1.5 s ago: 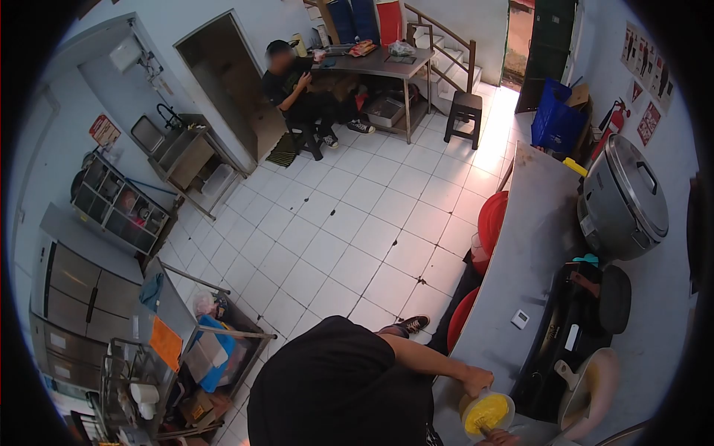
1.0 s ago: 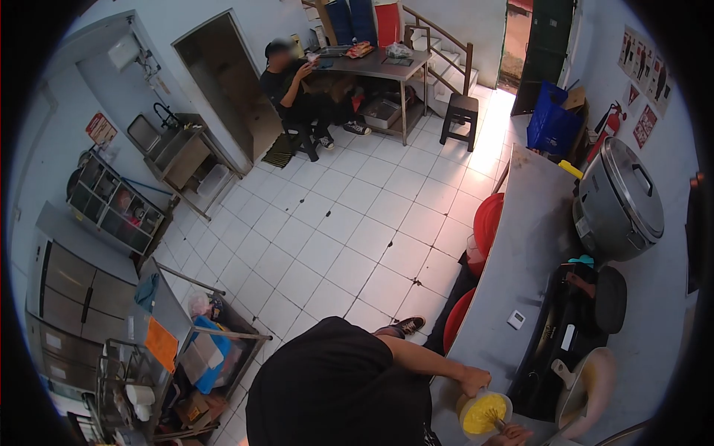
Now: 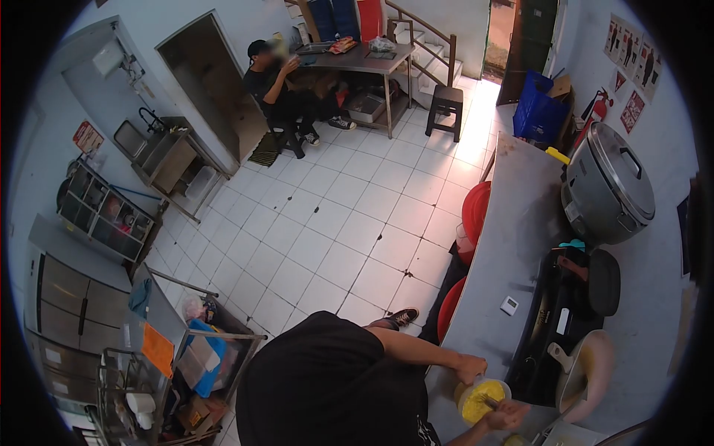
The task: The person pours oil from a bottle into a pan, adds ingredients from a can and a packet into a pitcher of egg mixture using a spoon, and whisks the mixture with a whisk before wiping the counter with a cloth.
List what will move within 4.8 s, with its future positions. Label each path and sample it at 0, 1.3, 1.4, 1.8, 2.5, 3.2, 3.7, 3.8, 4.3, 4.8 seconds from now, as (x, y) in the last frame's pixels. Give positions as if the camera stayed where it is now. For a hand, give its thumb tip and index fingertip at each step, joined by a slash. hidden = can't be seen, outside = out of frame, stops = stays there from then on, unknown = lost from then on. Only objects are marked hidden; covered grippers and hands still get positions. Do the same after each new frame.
metal whisk: (492, 403) (487, 414) (497, 419) (494, 412) (499, 426) (498, 427) (500, 424) (493, 416) (486, 421) (515, 402)
right hand: (530, 407)/(509, 414) (528, 418)/(511, 422) (539, 427)/(522, 432) (526, 418)/(505, 424) outside outside outside (517, 440)/(498, 439) (496, 437)/(472, 443) (534, 406)/(514, 412)

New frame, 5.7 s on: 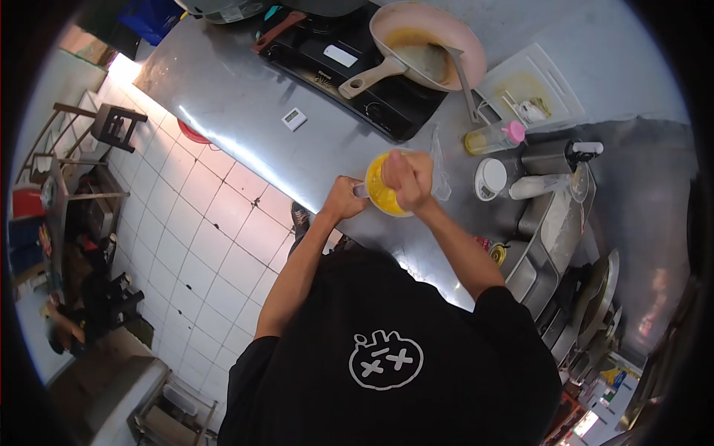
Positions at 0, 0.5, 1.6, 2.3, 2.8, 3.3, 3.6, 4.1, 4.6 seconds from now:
metal whisk: (387, 174) (427, 172) (425, 187) (429, 189) (426, 185) (414, 188) (404, 196) (414, 185) (439, 178)
right hand: (396, 156)/(402, 186) (461, 136)/(460, 165) (498, 162)/(479, 186) (479, 182)/(455, 201) (482, 175)/(458, 196) (459, 175)/(438, 196) (451, 170)/(436, 194) (467, 141)/(459, 169) (493, 151)/(479, 172)

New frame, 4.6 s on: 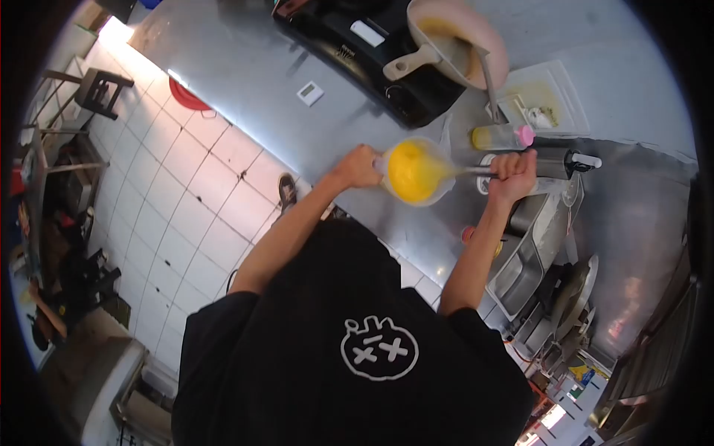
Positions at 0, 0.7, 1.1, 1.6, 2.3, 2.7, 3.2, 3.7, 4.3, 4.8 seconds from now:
metal whisk: (461, 171) (434, 179) (431, 178) (444, 181) (456, 161) (444, 154) (452, 172) (423, 180) (426, 176) (415, 185)
left hand: (380, 181)/(379, 175) (379, 174)/(378, 168) (380, 174)/(378, 168) (386, 165)/(383, 159) (387, 173)/(383, 171) (387, 174)/(383, 170) (386, 179)/(383, 167) (383, 171)/(382, 165) (381, 173)/(379, 168) (385, 180)/(378, 165)
right hand: (514, 154)/(500, 171) (494, 152)/(480, 169) (468, 150)/(458, 175) (497, 159)/(481, 178) (509, 137)/(484, 153) (501, 128)/(477, 148) (488, 139)/(474, 158) (453, 147)/(446, 172) (452, 151)/(449, 158) (450, 165)/(446, 185)

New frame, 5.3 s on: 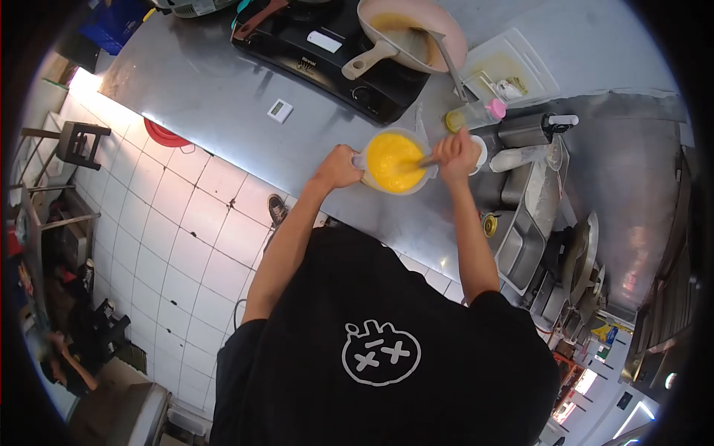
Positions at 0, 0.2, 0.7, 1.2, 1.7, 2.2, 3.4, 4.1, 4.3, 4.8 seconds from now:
clear plastic pitcher of egg mixture: (396, 162) (393, 161) (394, 164) (399, 161) (395, 162) (375, 152) (390, 160) (390, 160) (393, 158) (381, 140)
metal whisk: (425, 163) (399, 148) (411, 160) (436, 148) (431, 154) (423, 159) stops
orange cloth: outside outside outside outside outside outside (367, 439) (418, 277) (407, 244) (411, 212)
left hand: (361, 171)/(361, 165) (360, 172)/(359, 168) (358, 173)/(358, 169) (358, 172)/(358, 164) (364, 172)/(362, 167) (348, 164)/(345, 154) (234, 291)/(232, 289) (353, 138)/(350, 151) (365, 138)/(354, 165) (346, 114)/(345, 137)
right hand: (466, 129)/(458, 155) (440, 117)/(430, 146) (453, 123)/(443, 149) (466, 117)/(461, 144) (478, 117)/(467, 144) (456, 265)/(451, 262) (369, 425)/(366, 427) (420, 254)/(434, 244) (397, 217)/(412, 212) (386, 188)/(396, 177)

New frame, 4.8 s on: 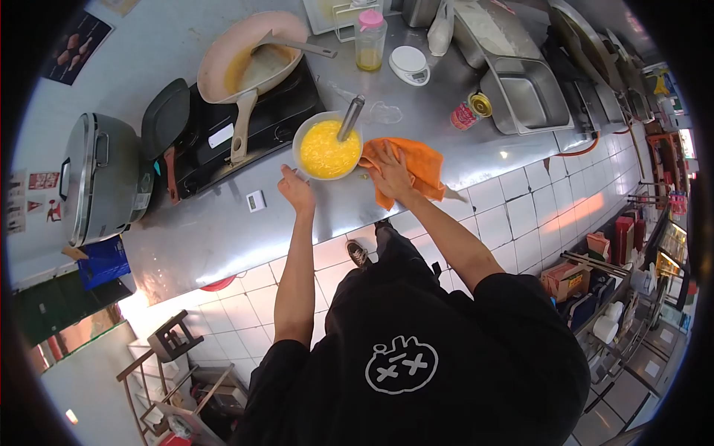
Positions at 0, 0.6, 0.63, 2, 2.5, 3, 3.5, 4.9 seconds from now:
clear plastic pitcher of egg mixture: (328, 146) (311, 158) (311, 157) (292, 252) (275, 221) (260, 237) (258, 241) (317, 203)
metal whisk: (349, 120) (349, 120) (349, 120) (349, 120) (349, 120) (349, 120) (349, 120) (348, 173)
orange cloth: (405, 169) (380, 193) (379, 195) (335, 299) (377, 240) (355, 169) (388, 170) (410, 187)
left hand: (282, 165)/(300, 178) (271, 179)/(288, 191) (271, 178)/(288, 192) (259, 272)/(275, 271) (252, 244)/(267, 253) (243, 267)/(257, 264) (239, 278)/(252, 274) (295, 208)/(310, 222)
right hand: (371, 170)/(370, 154) (338, 208)/(329, 201) (336, 210)/(328, 203) (342, 235)/(324, 232) (441, 187)/(416, 173) (351, 180)/(347, 160) (385, 186)/(375, 166) (344, 122)/(360, 157)

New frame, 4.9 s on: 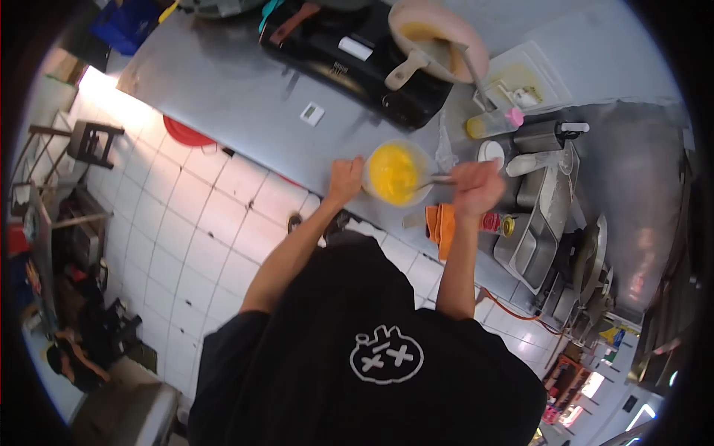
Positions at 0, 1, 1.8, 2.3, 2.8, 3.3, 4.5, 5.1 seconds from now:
clear plastic pitcher of egg mixture: (397, 174) (388, 178) (388, 195) (376, 232) hidden hidden hidden hidden
metal whisk: (432, 181) (418, 176) (421, 186) (350, 228) hidden hidden hidden hidden
left hand: (360, 156)/(353, 177) (363, 160)/(354, 173) (370, 161)/(364, 168) (266, 271)/(269, 273) (287, 396)/(287, 393) (299, 399)/(301, 394) (265, 383)/(266, 380) outside
right hand: (495, 163)/(476, 187) (477, 151)/(459, 168) (402, 127)/(397, 147) (273, 224)/(287, 223) (255, 289)/(264, 282) (171, 337)/(173, 333) (235, 348)/(233, 341) (229, 425)/(229, 424)

